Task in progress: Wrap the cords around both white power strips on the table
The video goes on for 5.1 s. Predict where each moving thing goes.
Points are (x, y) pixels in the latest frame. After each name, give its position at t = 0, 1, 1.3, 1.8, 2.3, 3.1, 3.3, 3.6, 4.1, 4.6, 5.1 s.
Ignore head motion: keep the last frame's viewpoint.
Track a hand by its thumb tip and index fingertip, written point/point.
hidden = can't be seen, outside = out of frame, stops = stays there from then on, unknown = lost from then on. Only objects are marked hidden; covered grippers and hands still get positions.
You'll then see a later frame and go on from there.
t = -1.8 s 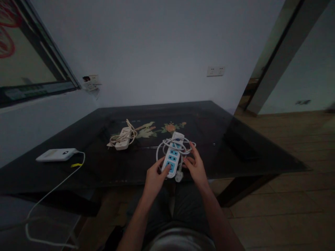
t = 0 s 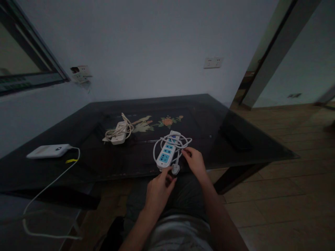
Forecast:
left hand: (173, 180)/(173, 170) (175, 162)/(176, 157) (175, 161)/(174, 157) (175, 160)/(174, 157) (174, 160)/(174, 158) (170, 157)/(167, 146) (169, 158)/(167, 145) (165, 159)/(158, 144) (169, 163)/(168, 145) (162, 153)/(161, 140) (162, 126)/(174, 108)
right hand: (182, 151)/(181, 151) (180, 152)/(181, 154) (180, 152)/(181, 155) (181, 152)/(182, 156) (181, 154)/(180, 155) (179, 167)/(180, 157) (180, 165)/(180, 158) (193, 157)/(192, 154) (195, 123)/(199, 115) (189, 122)/(192, 113) (168, 127)/(167, 115)

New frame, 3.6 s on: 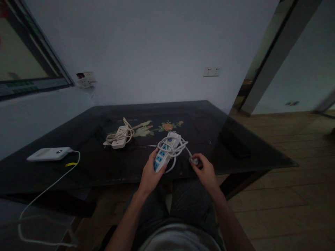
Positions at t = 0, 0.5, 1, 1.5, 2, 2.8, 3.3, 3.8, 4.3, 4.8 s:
white power strip with blue sockets and cord: (166, 151) (175, 155) (171, 159) (171, 160) (171, 158) (172, 158) (170, 159) (171, 159) (175, 159) (170, 159)
left hand: (164, 164)/(158, 149) (168, 169)/(168, 150) (162, 158)/(161, 145) (163, 132)/(174, 115) (119, 152)/(114, 152) (162, 163)/(165, 160) (160, 158)/(159, 158) (160, 155)/(160, 155) (180, 159)/(181, 158) (154, 191)/(152, 189)
right hand: (192, 162)/(191, 159) (194, 129)/(198, 122) (189, 128)/(191, 119) (169, 132)/(167, 121) (204, 162)/(201, 160) (193, 162)/(191, 162) (184, 161)/(183, 166) (183, 162)/(184, 166) (182, 161)/(183, 166) (182, 162)/(184, 169)

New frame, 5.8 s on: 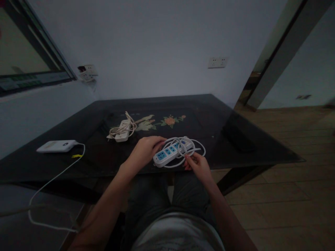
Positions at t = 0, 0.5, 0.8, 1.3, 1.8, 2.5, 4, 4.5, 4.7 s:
left hand: (164, 143)/(168, 142) (166, 149)/(171, 150) (176, 146)/(177, 148) (184, 145)/(185, 146) (174, 151)/(177, 142) (183, 149)/(183, 145) (178, 153)/(185, 149) (176, 157)/(188, 152) (178, 160)/(190, 151)
right hand: (184, 155)/(186, 160) (183, 153)/(184, 155) (182, 159)/(182, 153) (186, 154)/(183, 152) (189, 155)/(185, 152) (184, 158)/(182, 153) (195, 162)/(190, 161) (196, 162)/(194, 164) (196, 159)/(193, 160)

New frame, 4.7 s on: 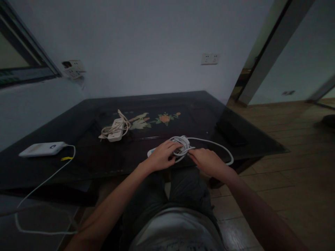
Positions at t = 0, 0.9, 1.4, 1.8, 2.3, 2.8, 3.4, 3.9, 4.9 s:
white power strip with blue sockets and cord: (173, 149) (171, 149) (171, 148) (173, 149) (168, 149) (164, 151) stops
left hand: (173, 157)/(185, 148) (173, 155)/(182, 145) (174, 156)/(183, 145) (172, 159)/(177, 142) (163, 158)/(165, 144) (160, 147)/(162, 141) (174, 144)/(172, 142) (172, 142)/(169, 138) (169, 135)/(168, 139)
right hand: (191, 155)/(189, 157) (188, 154)/(189, 156) (192, 159)/(190, 156) (213, 164)/(206, 164) (199, 131)/(197, 130) (181, 130)/(181, 129) (182, 135)/(181, 136) (184, 134)/(183, 134) (188, 131)/(186, 129)

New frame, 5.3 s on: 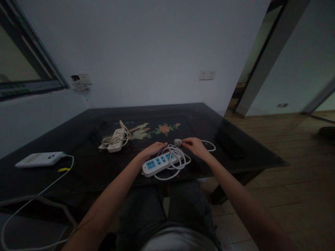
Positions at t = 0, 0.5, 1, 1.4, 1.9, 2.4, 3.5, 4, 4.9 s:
white power strip with blue sockets and cord: (162, 162) (162, 163) (161, 165) (162, 167) (162, 167) (161, 167) (178, 155) (179, 154) (182, 154)
left hand: (169, 144)/(168, 152) (167, 145)/(168, 146) (163, 146)/(165, 144) (163, 149)/(165, 145) (161, 147)/(162, 144) (159, 147)/(160, 147) (59, 163)/(58, 164) (119, 165)/(120, 161) (166, 172)/(168, 167)
right hand: (183, 144)/(181, 142) (178, 144)/(177, 144) (172, 146)/(170, 146) (168, 143)/(168, 144) (172, 164)/(170, 152) (165, 175)/(157, 160) (181, 163)/(178, 149) (194, 150)/(192, 141) (209, 158)/(206, 156)

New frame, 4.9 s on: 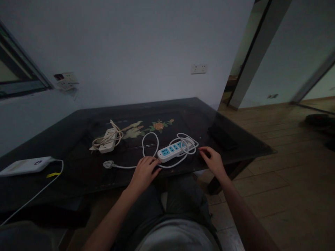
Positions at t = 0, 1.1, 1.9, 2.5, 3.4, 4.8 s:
left hand: (160, 169)/(162, 164) (167, 180)/(165, 178) (161, 159)/(161, 148) (164, 177)/(162, 173) (170, 171)/(169, 171) (180, 178)/(181, 172)
right hand: (201, 152)/(199, 151) (192, 153)/(186, 139) (194, 159)/(190, 143) (195, 142)/(193, 137) (203, 144)/(200, 140) (201, 177)/(198, 182)

